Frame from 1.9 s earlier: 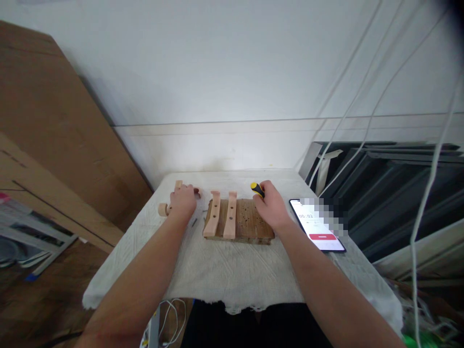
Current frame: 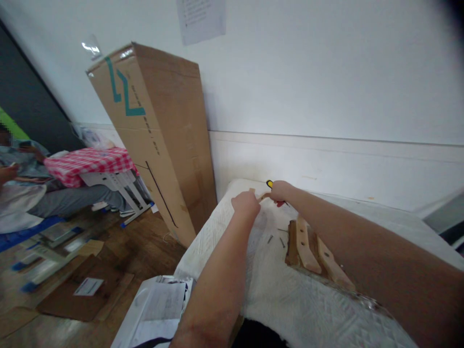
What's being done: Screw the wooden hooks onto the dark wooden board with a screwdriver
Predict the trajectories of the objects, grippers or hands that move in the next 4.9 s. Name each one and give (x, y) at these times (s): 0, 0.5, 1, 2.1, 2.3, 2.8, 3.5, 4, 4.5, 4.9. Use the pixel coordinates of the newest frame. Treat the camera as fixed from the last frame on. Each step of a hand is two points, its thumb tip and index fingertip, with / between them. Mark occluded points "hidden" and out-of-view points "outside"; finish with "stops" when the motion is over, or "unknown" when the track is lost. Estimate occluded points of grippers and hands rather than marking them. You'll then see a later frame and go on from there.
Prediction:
yellow and black screwdriver: (274, 189) (392, 186) (400, 222) (370, 233) (371, 232) (371, 232) (372, 231) (410, 238) (454, 255) (275, 276)
light wooden hook: (262, 197) (331, 211) (367, 252) (349, 260) (348, 260) (348, 258) (350, 258) (349, 263) stops
left hand: (257, 203)/(254, 198) (326, 206)/(319, 215) (369, 227)/(352, 234) (358, 228)/(342, 226) (358, 228)/(344, 225) (367, 219)/(354, 209) (356, 224)/(349, 224) (361, 186)/(355, 192) (274, 200)/(273, 206) (279, 236)/(273, 231)
right hand: (260, 189)/(263, 185) (356, 193)/(357, 174) (386, 221)/(382, 215) (364, 233)/(356, 227) (363, 232)/(357, 227) (361, 229)/(360, 228) (364, 233)/(359, 227) (390, 236)/(387, 225) (387, 237)/(407, 246) (255, 261)/(259, 268)

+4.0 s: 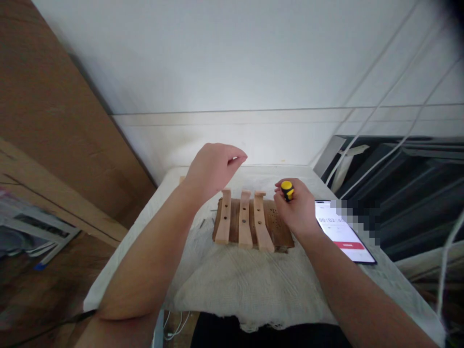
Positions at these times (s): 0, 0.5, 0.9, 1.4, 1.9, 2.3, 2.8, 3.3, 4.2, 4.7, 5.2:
yellow and black screwdriver: (288, 191) (271, 209) (168, 279) (158, 294) (156, 295) outside (297, 256) (268, 199) (265, 215) (293, 206) (296, 205)
metal screw: (202, 222) (202, 222) hidden hidden hidden (200, 205) (174, 168) (265, 128) (272, 148) (287, 173) (279, 189)
left hand: (242, 158)/(244, 164) (177, 191)/(182, 196) (204, 223)/(202, 218) (202, 221)/(215, 218) (210, 225)/(212, 226) (195, 208)/(200, 210) (171, 173)/(175, 172) (272, 129)/(267, 135) (268, 150)/(267, 154) (281, 174)/(280, 179) (272, 190)/(276, 196)
right hand: (278, 193)/(275, 186) (238, 207)/(250, 210) (147, 272)/(151, 278) (142, 283)/(151, 293) (141, 285)/(151, 294) outside (227, 275)/(238, 255) (266, 203)/(257, 195) (261, 217)/(254, 211) (278, 201)/(277, 201) (283, 201)/(275, 191)

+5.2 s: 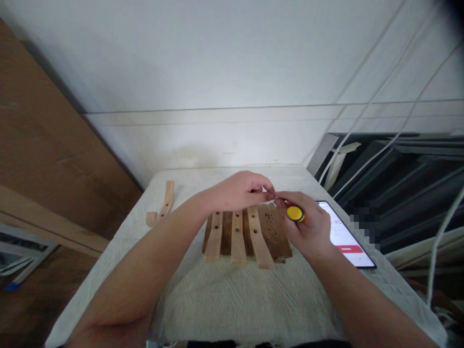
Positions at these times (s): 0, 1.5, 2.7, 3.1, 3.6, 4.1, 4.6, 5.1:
yellow and black screwdriver: (295, 214) (261, 221) (266, 215) (297, 203) (288, 193) (292, 190) (282, 194) (276, 197)
metal screw: (276, 195) hidden hidden (255, 214) stops
left hand: (269, 198)/(273, 205) (251, 161)/(248, 171) (247, 236)/(254, 238) (248, 236)/(250, 241) (246, 233)/(254, 234) (247, 196)/(260, 199) (242, 214)/(243, 226) (242, 221)/(254, 229)
right hand: (281, 209)/(272, 199) (262, 223)/(247, 214) (257, 217)/(253, 216) (318, 182)/(285, 193) (285, 185)/(284, 183) (289, 189)/(285, 184) (272, 196)/(273, 193) (266, 201)/(266, 196)

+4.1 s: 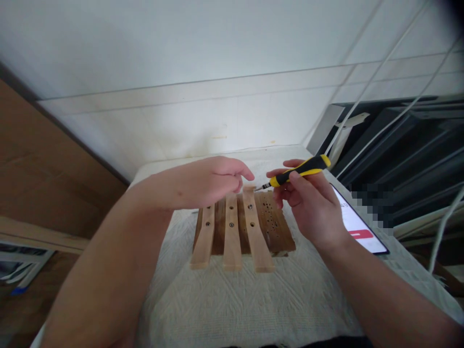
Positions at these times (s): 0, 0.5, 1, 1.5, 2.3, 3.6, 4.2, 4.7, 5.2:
yellow and black screwdriver: (294, 174) (281, 180) (274, 185) (275, 187) (274, 187) (273, 188) (276, 181) (267, 181) (264, 178)
left hand: (237, 187)/(254, 189) (233, 210)/(236, 222) (234, 216)/(250, 223) (230, 217)/(241, 232) (232, 221)/(244, 231) (249, 195)/(245, 207) (287, 179)/(275, 173) (279, 171)/(278, 170) (277, 172)/(272, 170)
right hand: (290, 174)/(285, 167) (269, 184)/(270, 180) (262, 191)/(262, 184) (260, 197)/(261, 188) (259, 198)/(261, 190) (259, 197)/(258, 197) (259, 198)/(262, 202) (262, 198)/(256, 194) (256, 196)/(258, 188)

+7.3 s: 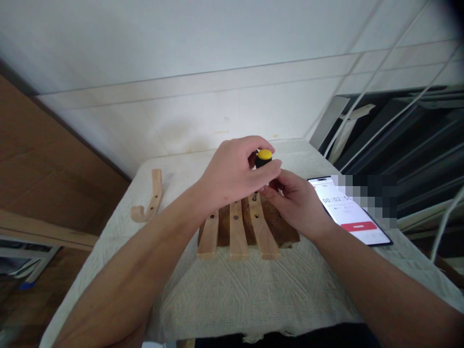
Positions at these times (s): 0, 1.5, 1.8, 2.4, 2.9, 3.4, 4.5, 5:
yellow and black screwdriver: (262, 167) (272, 169) (269, 168) (268, 169) (266, 167) (263, 170) (266, 173) (261, 172)
left hand: (274, 162)/(274, 163) (279, 166)/(272, 160) (278, 161)/(275, 160) (278, 156)/(267, 160) (276, 158)/(277, 159) (277, 152)/(269, 167) (275, 171)/(266, 174) (269, 161)/(262, 167)

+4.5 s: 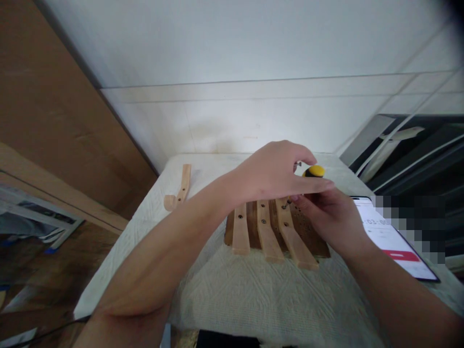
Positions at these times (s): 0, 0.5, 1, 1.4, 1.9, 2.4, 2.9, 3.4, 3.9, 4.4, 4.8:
yellow and black screwdriver: (309, 180) (302, 178) (306, 178) (308, 181) (298, 179) (306, 179) (300, 176) (303, 177) (300, 179) (307, 181) (310, 178)
metal screw: (298, 163) (293, 155) (296, 157) (298, 158) (294, 159) (301, 160) (297, 159) (292, 157) (295, 159) (298, 161) (295, 158)
left hand: (326, 179)/(312, 181) (317, 169)/(307, 173) (324, 167)/(306, 173) (326, 172)/(311, 175) (328, 171)/(305, 174) (328, 171)/(312, 174) (317, 167)/(310, 168) (318, 170)/(309, 168) (313, 167)/(318, 171) (314, 171)/(310, 173) (317, 167)/(310, 168)
right hand: (290, 195)/(296, 196) (293, 191)/(297, 189) (292, 193)/(300, 189) (290, 193)/(300, 191) (287, 195)/(295, 189) (291, 193)/(295, 190) (292, 192)/(296, 187) (289, 192)/(298, 185) (291, 192)/(292, 187) (292, 191)/(298, 188) (291, 189)/(298, 184)

